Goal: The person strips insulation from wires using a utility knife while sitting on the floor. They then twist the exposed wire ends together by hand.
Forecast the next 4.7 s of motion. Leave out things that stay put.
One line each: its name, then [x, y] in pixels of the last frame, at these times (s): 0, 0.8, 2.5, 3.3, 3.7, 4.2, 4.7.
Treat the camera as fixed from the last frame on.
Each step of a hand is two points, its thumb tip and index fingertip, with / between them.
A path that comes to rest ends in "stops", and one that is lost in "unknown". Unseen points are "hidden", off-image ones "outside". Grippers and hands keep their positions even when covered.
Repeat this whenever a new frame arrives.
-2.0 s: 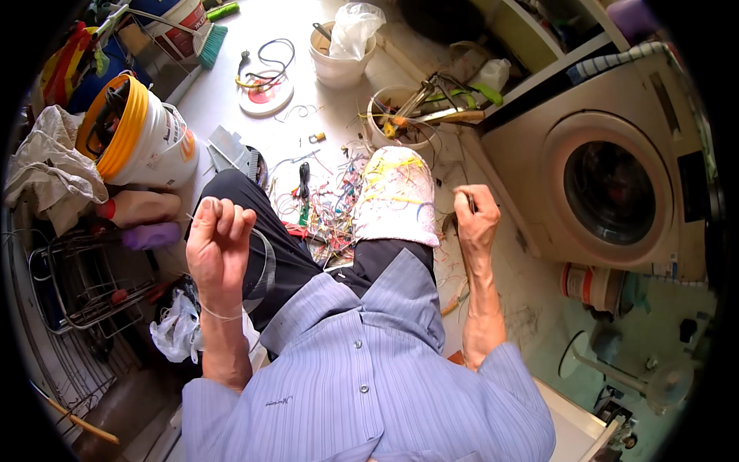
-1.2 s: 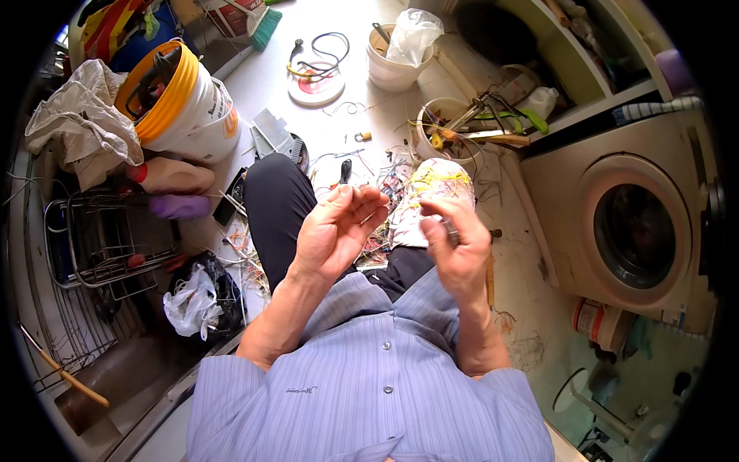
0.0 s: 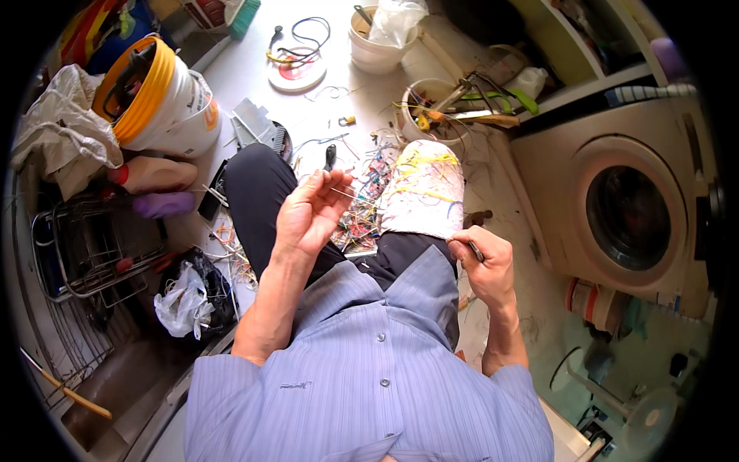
metal utility knife: [475, 249] [509, 286] [446, 120] [443, 115] [454, 111] [485, 95] [461, 143]
thin white wire: [356, 198] [341, 188] hidden hidden hidden hidden hidden
long white wire: hidden hidden hidden hidden hidden [443, 65] [424, 150]
left hand: [312, 172]/[323, 175] [333, 179]/[336, 183] [367, 123]/[361, 121] [377, 130]/[371, 124] [379, 127]/[375, 122] [411, 85]/[416, 66] [406, 164]/[402, 163]
right hand: [455, 245]/[455, 242] [518, 272]/[516, 272] [449, 123]/[450, 122] [452, 117]/[447, 116] [457, 110]/[456, 111] [479, 96]/[481, 92] [454, 148]/[456, 141]

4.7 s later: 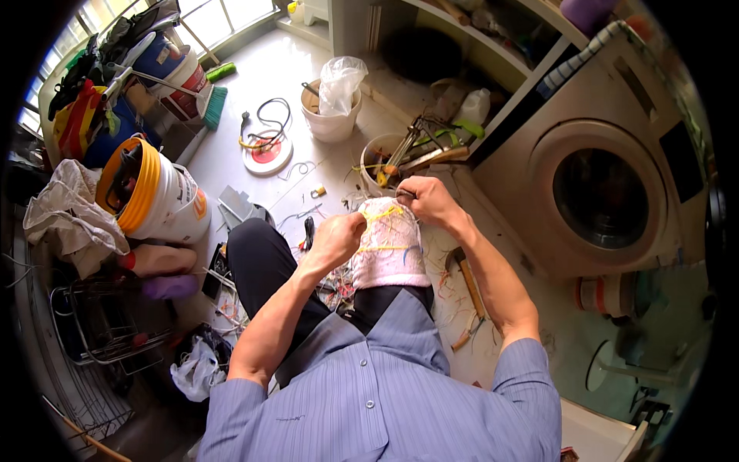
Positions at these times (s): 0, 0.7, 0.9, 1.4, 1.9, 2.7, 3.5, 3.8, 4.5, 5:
metal utility knife: [406, 193] [367, 224] [370, 222] [382, 217] [362, 234] [455, 190] [477, 173] [433, 204] [397, 224] [397, 224]
long white wire: [375, 208] [338, 184] [317, 191] [352, 229] [340, 270] [404, 239] [370, 218] [397, 217] [393, 216] [389, 218]
left hand: [362, 225]/[360, 224] [336, 201]/[341, 207] [316, 205]/[321, 210] [346, 229]/[346, 229] [333, 282]/[333, 291] [345, 295]/[347, 303] [360, 227]/[364, 237] [383, 229]/[380, 236] [380, 234]/[377, 240] [378, 218]/[382, 230]
right hand: [401, 200]/[401, 192] [380, 221]/[378, 218] [339, 296]/[336, 292] [367, 228]/[361, 230] [342, 237]/[343, 240] [451, 173]/[450, 179] [477, 170]/[465, 178] [429, 209]/[430, 199] [399, 228]/[398, 219] [398, 226]/[397, 218]

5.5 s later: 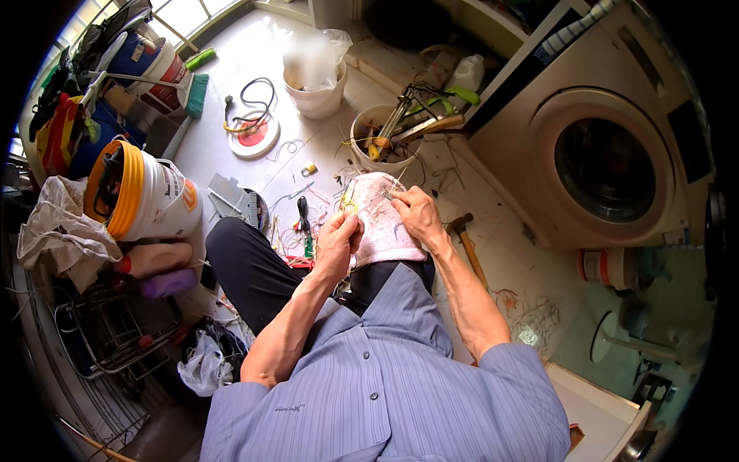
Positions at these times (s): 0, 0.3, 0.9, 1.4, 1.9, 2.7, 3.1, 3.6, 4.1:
metal utility knife: [394, 198] [394, 199] [396, 198] [399, 196] [402, 194] [407, 194] [406, 195] [430, 184] [393, 202]
long white wire: [376, 203] [369, 213] [351, 233] [324, 266] [289, 269] [269, 281] [269, 281] [376, 212] [389, 201]
left hand: [354, 213]/[358, 228] [340, 228]/[344, 245] [317, 255]/[322, 270] [274, 296]/[282, 308] [256, 301]/[262, 309] [342, 215]/[337, 203] [367, 223]/[366, 225] [367, 218]/[367, 222] [381, 204]/[378, 209]
right hand: [395, 202]/[393, 193] [396, 203]/[394, 194] [397, 202]/[395, 193] [399, 201]/[397, 191] [404, 199]/[401, 188] [408, 200]/[406, 190] [408, 202]/[407, 192] [431, 193]/[431, 182] [398, 207]/[397, 196]

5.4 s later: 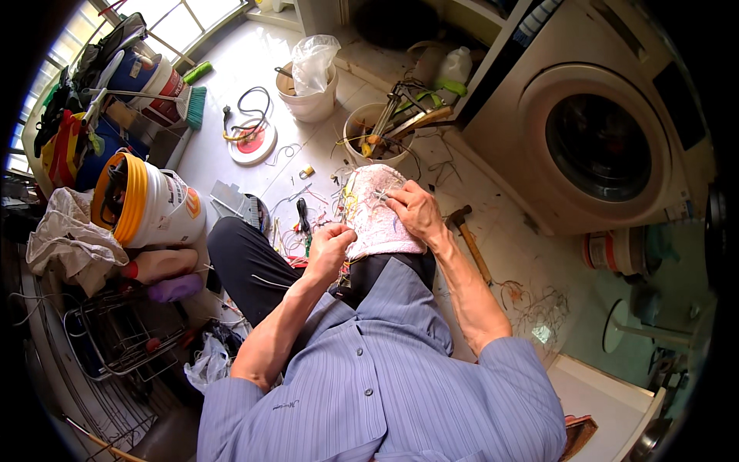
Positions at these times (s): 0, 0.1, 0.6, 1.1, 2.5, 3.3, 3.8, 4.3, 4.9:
metal utility knife: [385, 196] [384, 196] [434, 192] [380, 177] [408, 178] [386, 198] [382, 201] [382, 202] [395, 191]
long white wire: [360, 219] [360, 219] [355, 232] [357, 228] [382, 205] [380, 204] [377, 204] [371, 211] [349, 231]
left hand: [355, 234]/[356, 240] [353, 234]/[354, 240] [356, 234]/[358, 239] [355, 243]/[356, 248] [378, 218]/[378, 220] [374, 210]/[374, 216] [371, 210]/[371, 216] [365, 220]/[366, 227] [347, 229]/[348, 236]
right hand: [391, 202]/[389, 193] [390, 203]/[388, 193] [421, 194]/[421, 190] [376, 181]/[378, 177] [388, 182]/[389, 185] [393, 202]/[393, 193] [389, 204]/[388, 198] [389, 207]/[390, 199] [393, 200]/[398, 192]

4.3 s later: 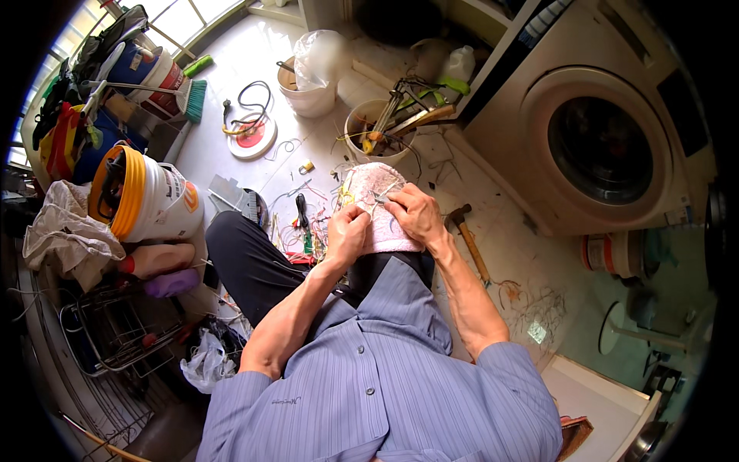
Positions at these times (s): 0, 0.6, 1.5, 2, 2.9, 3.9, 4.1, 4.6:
metal utility knife: [383, 199] [396, 189] [372, 210] [367, 215] [353, 228] [348, 249] stops
long white wire: [372, 208] [349, 228] [353, 236] [343, 233] [331, 236] [311, 246] [310, 245] [323, 246]
left hand: [366, 216]/[366, 224] [347, 226]/[348, 232] [342, 229]/[348, 233] [325, 224]/[331, 229] [321, 225]/[328, 231] [294, 218]/[301, 220] [292, 216]/[298, 218] [304, 228]/[322, 227]
right hand: [390, 205]/[391, 196] [394, 197]/[399, 189] [357, 223]/[361, 231] [353, 222]/[350, 227] [338, 244]/[339, 246] [334, 264]/[335, 268] stops

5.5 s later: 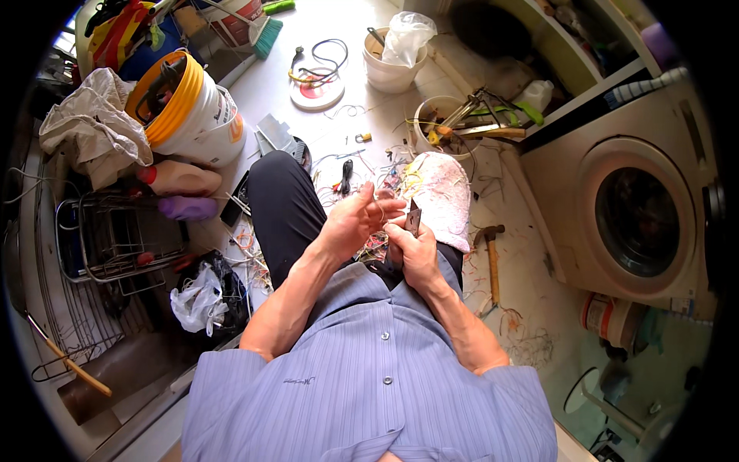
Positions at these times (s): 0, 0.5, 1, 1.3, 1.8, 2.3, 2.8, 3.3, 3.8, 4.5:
metal utility knife: [412, 219] [409, 231] [444, 218] [426, 219] [429, 229] [464, 229] [423, 229] [419, 236] [449, 228] [410, 230]
long white wire: [382, 214] [384, 212] [398, 218] [399, 229] [402, 238] [383, 223] [390, 222] [396, 232] [360, 200] [358, 212]
left hand: [369, 187]/[391, 194] [375, 196]/[383, 200] [399, 217]/[398, 226] [395, 223]/[396, 230] [391, 196]/[390, 212] [374, 194]/[372, 208] [379, 197]/[375, 214] [386, 212]/[380, 227] [351, 189]/[353, 205] [349, 192]/[350, 206]
right hand: [389, 227]/[388, 233] [391, 233]/[386, 223] [445, 210]/[439, 187] [431, 221]/[429, 214] [422, 233]/[426, 234] [458, 231]/[464, 231] [423, 223]/[419, 200] [418, 234]/[425, 228] [440, 218]/[439, 207] [405, 232]/[411, 230]

